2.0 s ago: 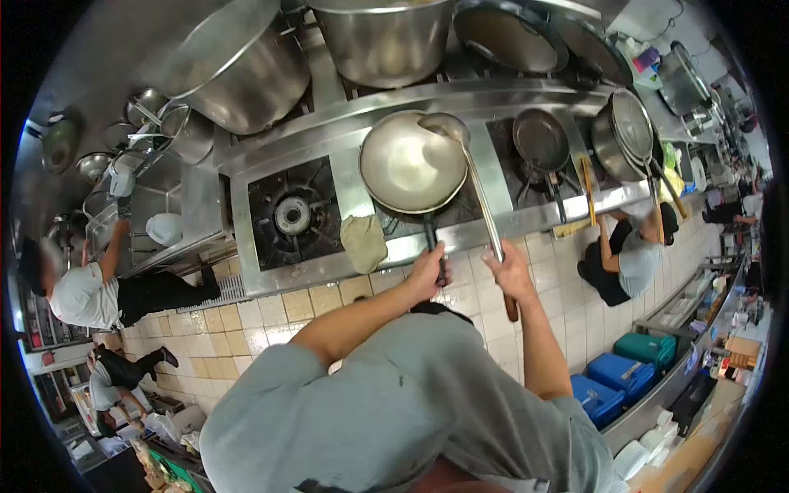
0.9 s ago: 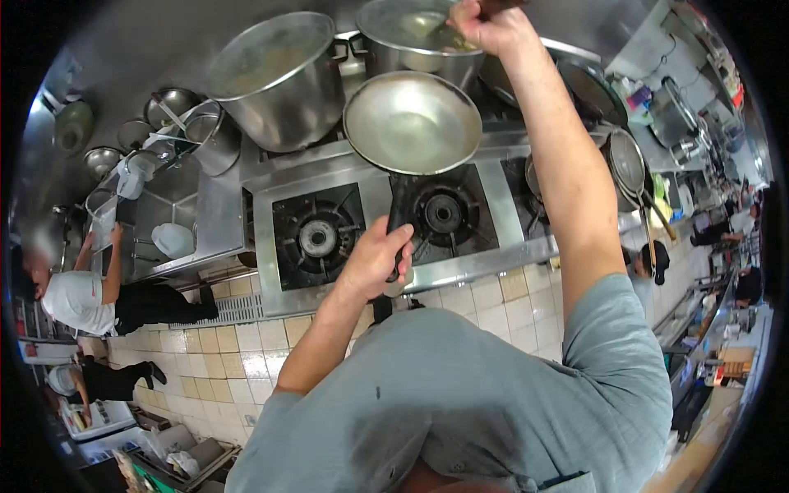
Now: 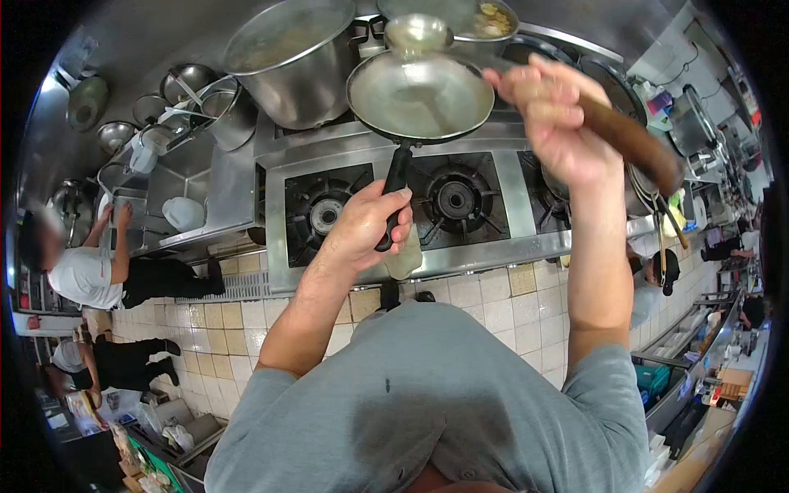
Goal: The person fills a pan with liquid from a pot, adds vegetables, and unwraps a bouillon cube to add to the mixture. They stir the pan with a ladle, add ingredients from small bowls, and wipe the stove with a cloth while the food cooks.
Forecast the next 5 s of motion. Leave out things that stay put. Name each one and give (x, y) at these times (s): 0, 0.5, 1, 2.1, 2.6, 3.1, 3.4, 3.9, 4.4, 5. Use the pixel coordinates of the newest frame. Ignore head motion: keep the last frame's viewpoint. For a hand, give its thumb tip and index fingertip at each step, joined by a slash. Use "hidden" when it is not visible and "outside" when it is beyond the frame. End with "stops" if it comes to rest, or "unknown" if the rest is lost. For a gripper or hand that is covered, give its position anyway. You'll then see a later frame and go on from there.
steel ladle with wooden handle: (518, 76) (506, 150) (471, 17) (521, 13) (504, 155) (527, 82) (474, 29) (478, 3) (503, 0) (525, 151)
right hand: (546, 56)/(493, 65) (528, 183)/(511, 169) (473, 29)/(472, 30) outside (533, 164)/(505, 166) (535, 114)/(532, 90) (466, 31)/(468, 37) outside outside (550, 149)/(508, 151)

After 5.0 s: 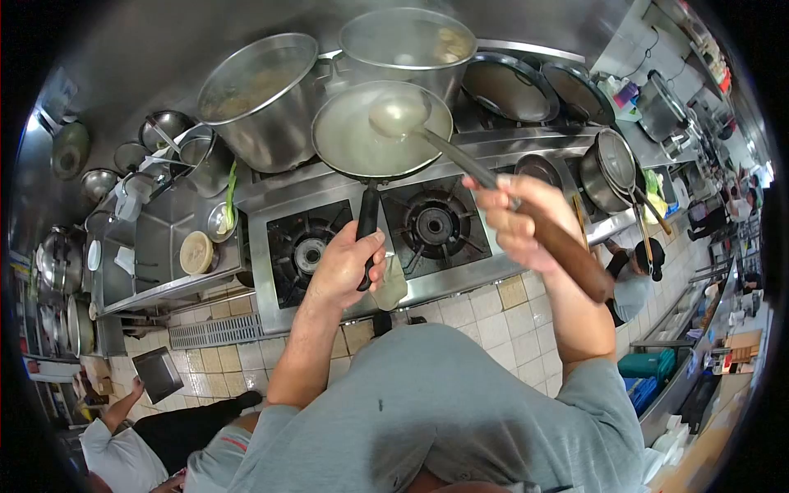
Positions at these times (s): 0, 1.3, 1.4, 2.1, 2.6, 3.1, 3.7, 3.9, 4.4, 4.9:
silver frying pan with black handle: (382, 132) (382, 130) (383, 131) (421, 177) (435, 216) stops
steel ladle with wooden handle: (485, 180) (435, 29) (443, 28) (507, 223) (513, 264) (550, 253) (516, 261) (494, 272) (436, 273) (440, 277)
left hand: (381, 230)/(380, 231) (386, 234)/(381, 237) (388, 235)/(382, 238) (423, 281)/(419, 275) (437, 303)/(432, 301) (433, 304)/(429, 303) (406, 285)/(408, 286) (283, 241)/(291, 241) (224, 227)/(224, 227) (233, 224)/(231, 220)
right hand: (508, 175)/(468, 182) (444, 6)/(422, 21) (455, 6)/(434, 24) (532, 225)/(499, 225) (530, 276)/(510, 268) (577, 262)/(545, 256) (542, 272)/(517, 267) (517, 284)/(498, 277) (451, 306)/(456, 290) (448, 314)/(456, 296)

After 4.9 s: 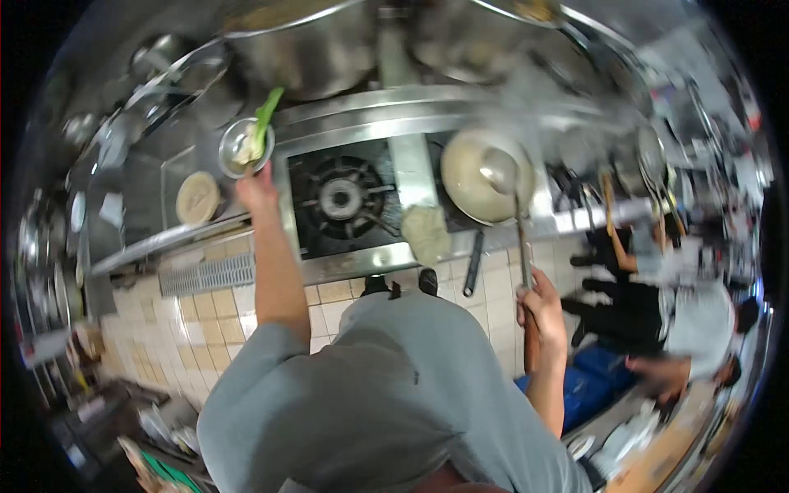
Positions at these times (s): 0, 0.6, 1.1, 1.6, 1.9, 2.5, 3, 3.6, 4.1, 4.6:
steel ladle with wooden handle: (524, 250) (565, 256) (574, 258) (563, 211) (543, 195) stops
small steel bowl: (245, 148) (522, 152) (531, 146) (308, 314) (306, 422) outside outside stops
leafy green and pale vegetables: (260, 129) (494, 165) (494, 183) stops
red stove lighter: hidden hidden hidden hidden outside outside outside outside outside (431, 473)
left hand: (249, 161)/(246, 156) (502, 162)/(502, 154) (508, 162)/(504, 159) (311, 340)/(309, 335) (320, 437)/(317, 435) outside outside outside outside outside/(428, 492)
right hand: (522, 288)/(524, 267) (563, 264)/(556, 257) (567, 282)/(561, 270) (557, 229)/(561, 216) (542, 211)/(549, 206) (342, 276)/(332, 263) (297, 404)/(294, 400) (285, 433)/(282, 431) (383, 457)/(376, 456) outside

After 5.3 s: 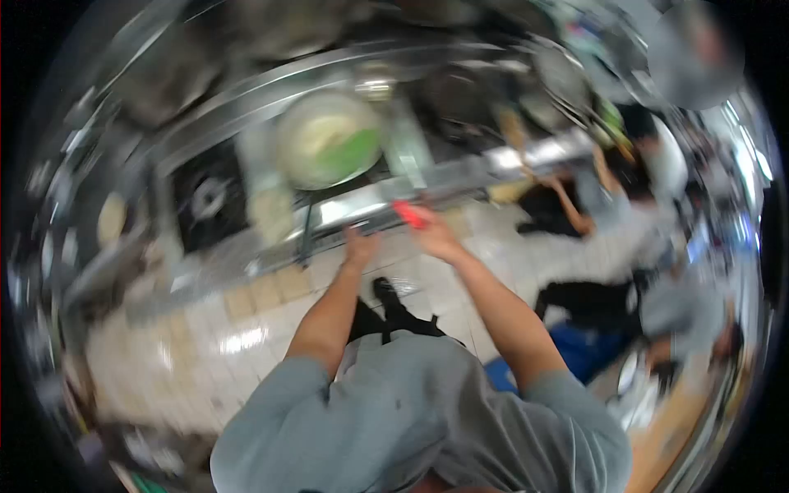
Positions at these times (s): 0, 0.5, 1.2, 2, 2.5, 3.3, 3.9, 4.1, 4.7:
red stove lighter: (409, 214) (375, 188) (380, 196) (329, 440) outside outside stops
left hand: (376, 233)/(348, 219) (373, 214)/(377, 214) (260, 236)/(256, 228) (333, 483)/(322, 473) outside outside unknown
right hand: (412, 223)/(398, 203) (390, 203)/(381, 185) (377, 208)/(377, 189) (339, 457)/(335, 453) (348, 428)/(341, 421) (326, 448)/(323, 442) (346, 359)/(340, 357) (359, 362)/(363, 357) outside

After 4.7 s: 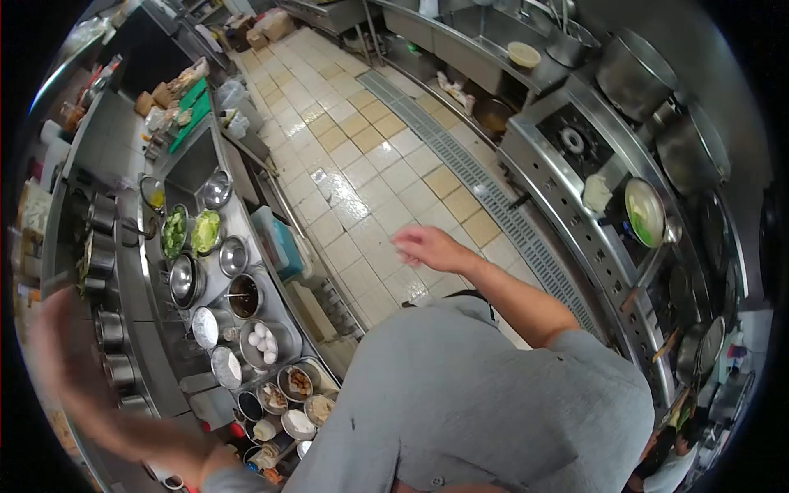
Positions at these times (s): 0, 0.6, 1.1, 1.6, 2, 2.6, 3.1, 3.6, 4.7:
bouillon cube in yellow wrapper: hidden (582, 201) (632, 200) (633, 203) (602, 201) (585, 182) (616, 189) hidden hidden
left hand: (83, 328)/(66, 298) (572, 201)/(571, 187) (634, 200)/(627, 189) (630, 202)/(630, 192) (599, 203)/(601, 198) (585, 178)/(583, 178) (612, 182)/(613, 185) (606, 190)/(609, 191) unknown
right hand: (405, 245)/(401, 246) (583, 203)/(577, 193) (639, 204)/(636, 203) (639, 209)/(638, 203) (643, 213)/(646, 207) (585, 177)/(581, 173) (616, 189)/(613, 180) (618, 196)/(615, 186) (472, 211)/(467, 213)

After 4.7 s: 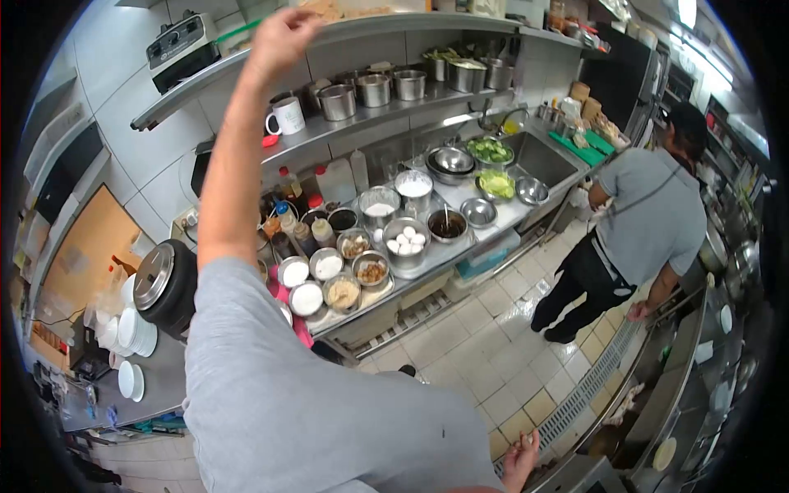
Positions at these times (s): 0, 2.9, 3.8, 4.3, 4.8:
bouillon cube in yellow wrapper: hidden hidden (537, 451) outside outside

